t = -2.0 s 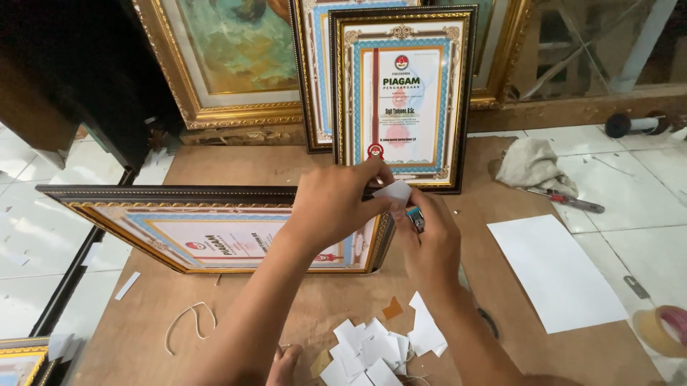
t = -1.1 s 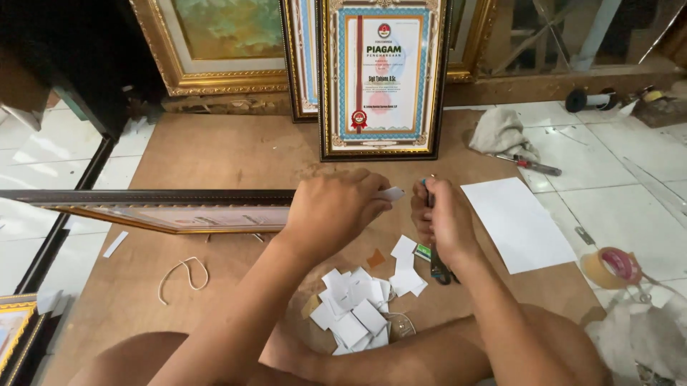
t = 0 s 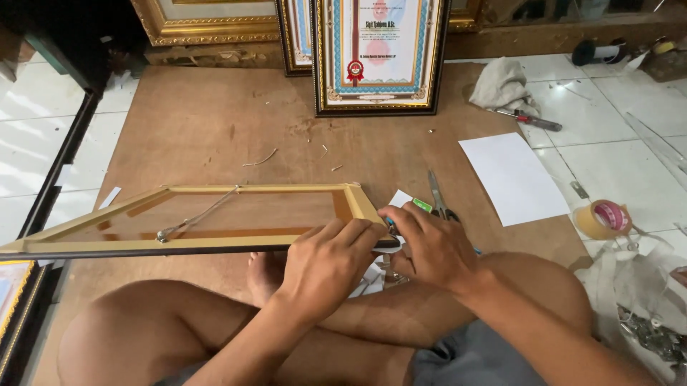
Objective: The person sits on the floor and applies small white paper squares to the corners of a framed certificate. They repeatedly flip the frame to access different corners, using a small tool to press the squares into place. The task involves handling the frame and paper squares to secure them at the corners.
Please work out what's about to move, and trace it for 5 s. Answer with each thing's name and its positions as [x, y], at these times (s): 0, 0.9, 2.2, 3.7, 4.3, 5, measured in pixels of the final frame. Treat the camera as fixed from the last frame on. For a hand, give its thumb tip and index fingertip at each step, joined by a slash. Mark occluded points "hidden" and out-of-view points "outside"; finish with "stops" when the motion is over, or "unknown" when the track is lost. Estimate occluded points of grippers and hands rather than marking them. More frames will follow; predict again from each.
black and gold framed certificate: [220, 218] [219, 217] [202, 146] [187, 162] [170, 226] [170, 225]
blue and silver stapler: [395, 229] [412, 210] [419, 100] [432, 163] [373, 233] [369, 244]
small white paper square: [389, 247] [385, 251] [376, 125] [375, 160] [368, 257] [364, 261]
left hand: [360, 241]/[378, 233] [361, 242]/[371, 238] [371, 115]/[367, 112] [370, 148]/[358, 150] [363, 267]/[349, 246] [356, 268]/[351, 245]
right hand: [399, 248]/[384, 213] [411, 246]/[398, 209] [387, 114]/[393, 113] [407, 119]/[400, 113] [372, 274]/[355, 215] [362, 264]/[359, 231]

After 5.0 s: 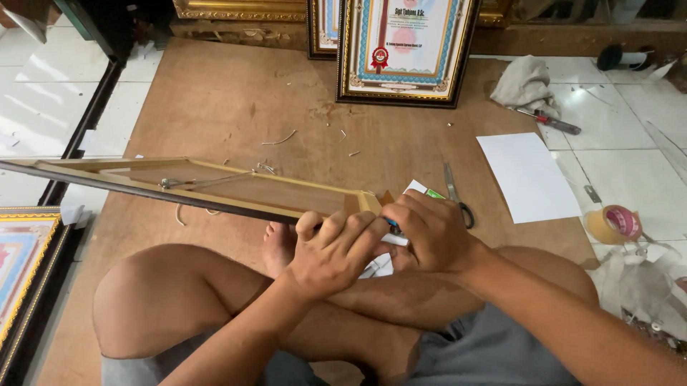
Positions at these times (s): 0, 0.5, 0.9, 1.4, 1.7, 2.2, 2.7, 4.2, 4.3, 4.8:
black and gold framed certificate: [215, 189] [216, 192] [225, 201] [224, 202] [225, 202] [236, 199] [234, 199] [222, 195] [227, 197] [214, 194]
blue and silver stapler: [393, 226] [394, 231] [424, 229] [412, 217] [412, 224] [399, 234] [396, 244] [417, 208] [404, 216] [383, 229]
small white paper square: [394, 239] [395, 242] [391, 262] [390, 261] [390, 260] [394, 254] [393, 254] [389, 247] [391, 244] [383, 239]
left hand: [387, 244]/[381, 223] [388, 249]/[376, 237] [388, 276]/[374, 258] [388, 273]/[375, 254] [388, 271]/[375, 251] [382, 263]/[376, 246] [384, 263]/[377, 247] [381, 254]/[360, 242] [381, 251]/[366, 246] [379, 242]/[352, 233]
right hand: [386, 244]/[384, 213] [384, 249]/[381, 225] [395, 237]/[389, 237] [408, 219]/[394, 216] [410, 239]/[399, 224] [398, 260]/[392, 216] [396, 258]/[388, 232] [413, 205]/[414, 225] [403, 240]/[397, 217] [376, 243]/[361, 216]

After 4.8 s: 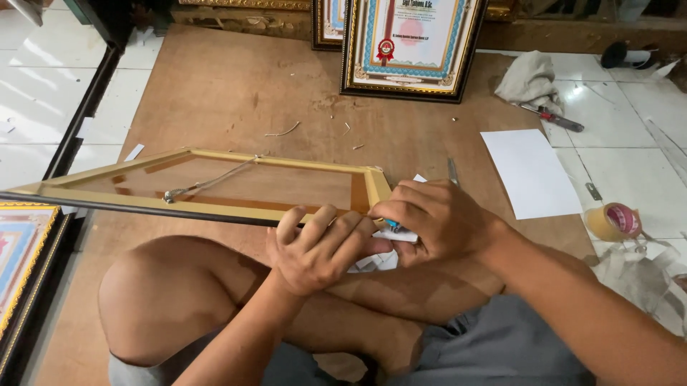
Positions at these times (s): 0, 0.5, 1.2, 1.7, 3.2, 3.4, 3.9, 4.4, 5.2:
black and gold framed certificate: [225, 187] [214, 183] [210, 133] [304, 98] [336, 56] [342, 60] [338, 47] [346, 44] [355, 32]
blue and silver stapler: [394, 225] [389, 220] [426, 159] [465, 142] [390, 199] [402, 186] [410, 189] [492, 152] outside
small white paper square: [396, 235] [389, 228] [404, 165] [486, 80] outside outside outside outside outside
small white paper square: hidden hidden hidden hidden [391, 220] [396, 207] [393, 201] [466, 118] outside
left hand: [392, 238]/[364, 228] [383, 232]/[358, 216] [387, 151]/[374, 150] outside [431, 37]/outside [443, 10]/outside outside outside outside
right hand: [388, 239]/[372, 211] [382, 237]/[367, 208] [398, 175]/[400, 154] [500, 72]/[486, 96] [381, 209]/[383, 208] [390, 189]/[413, 197] [394, 199]/[408, 198] [493, 114]/[478, 113] outside

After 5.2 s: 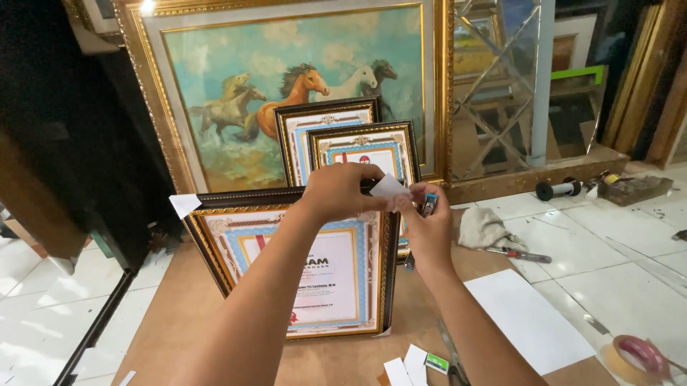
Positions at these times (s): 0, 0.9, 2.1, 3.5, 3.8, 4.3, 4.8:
black and gold framed certificate: [298, 270] [296, 264] [288, 315] outside outside outside [281, 336]
blue and silver stapler: [429, 203] [415, 202] [458, 256] outside outside outside [461, 262]
small white paper square: [185, 205] [190, 197] [144, 277] outside outside outside [120, 291]
small white paper square: [390, 189] [385, 177] [410, 242] outside outside outside [408, 291]
left hand: [393, 203]/[385, 185] [384, 183]/[379, 178] [404, 252]/[406, 229] outside outside outside [399, 274]/[395, 280]
right hand: [398, 196]/[411, 191] [393, 193]/[403, 183] [415, 256]/[441, 248] outside outside outside [430, 271]/[431, 265]

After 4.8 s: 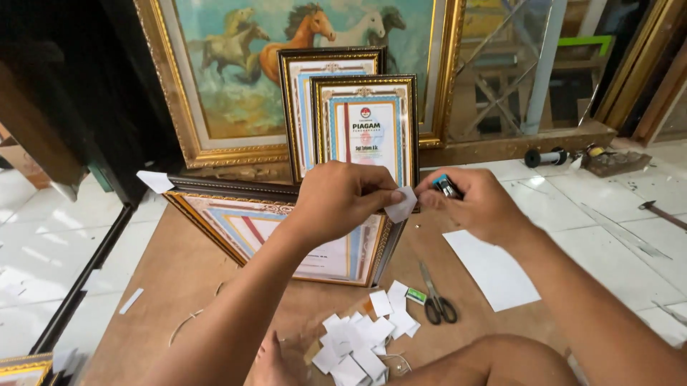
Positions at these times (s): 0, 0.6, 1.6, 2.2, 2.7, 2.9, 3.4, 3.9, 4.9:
black and gold framed certificate: [290, 236] [300, 208] [303, 205] [298, 214] [272, 261] [252, 299] [250, 334] [247, 333] [256, 279]
blue and silver stapler: [447, 188] [441, 145] [424, 134] [451, 178] [409, 217] [399, 284] [397, 356] [393, 358] [422, 294]
small white paper square: [155, 181] [186, 136] [195, 126] [179, 138] [120, 231] [93, 288] [75, 345] [74, 344] [101, 256]
small white paper square: [400, 205] [399, 155] [398, 147] [400, 163] [398, 261] [406, 314] [402, 369] [398, 376] [386, 281]
left hand: [393, 191]/[390, 196] [392, 139]/[394, 145] [393, 131]/[395, 131] [397, 147]/[386, 151] [400, 255]/[386, 250] [395, 316]/[381, 307] [392, 379]/[380, 353] outside/[378, 358] [370, 282]/[367, 266]
right hand: [419, 193]/[421, 191] [415, 144]/[412, 150] [398, 138]/[404, 137] [433, 127]/[429, 143] [409, 267]/[388, 192] [403, 322]/[376, 258] [400, 375]/[374, 325] [396, 380]/[378, 337] [399, 284]/[396, 269]

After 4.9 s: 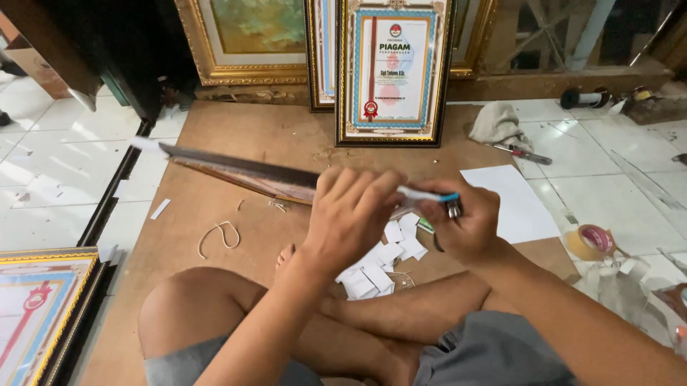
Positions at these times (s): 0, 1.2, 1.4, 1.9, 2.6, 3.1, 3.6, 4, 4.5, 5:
black and gold framed certificate: [290, 184] [331, 122] [323, 130] [336, 128] [350, 105] [369, 1] [325, 104] [349, 136] [343, 119] [347, 83]
blue and silver stapler: [452, 205] [410, 174] [414, 190] [418, 198] [426, 214] stops
small white paper square: [148, 146] [253, 20] [252, 35] [263, 34] outside outside outside [409, 26] [423, 0] [445, 23]
small white paper square: [414, 195] [419, 40] [389, 45] [397, 35] outside outside outside [266, 38] [256, 8] outside
left hand: [401, 193]/[399, 177] [261, 144]/[261, 156] [258, 144]/[258, 161] [268, 150]/[269, 165] [351, 143]/[337, 113] [369, 77]/[355, 65] [243, 109]/[237, 105] [290, 145]/[268, 131] [320, 115]/[318, 113] outside/[315, 43]
right hand: [425, 200]/[423, 187] [404, 169]/[405, 171] [408, 190]/[416, 187] [393, 154]/[401, 165] [400, 153]/[406, 156] [360, 153]/[356, 132] [417, 139]/[422, 140] [427, 163]/[432, 175] [417, 162]/[410, 169] [398, 177]/[392, 171]

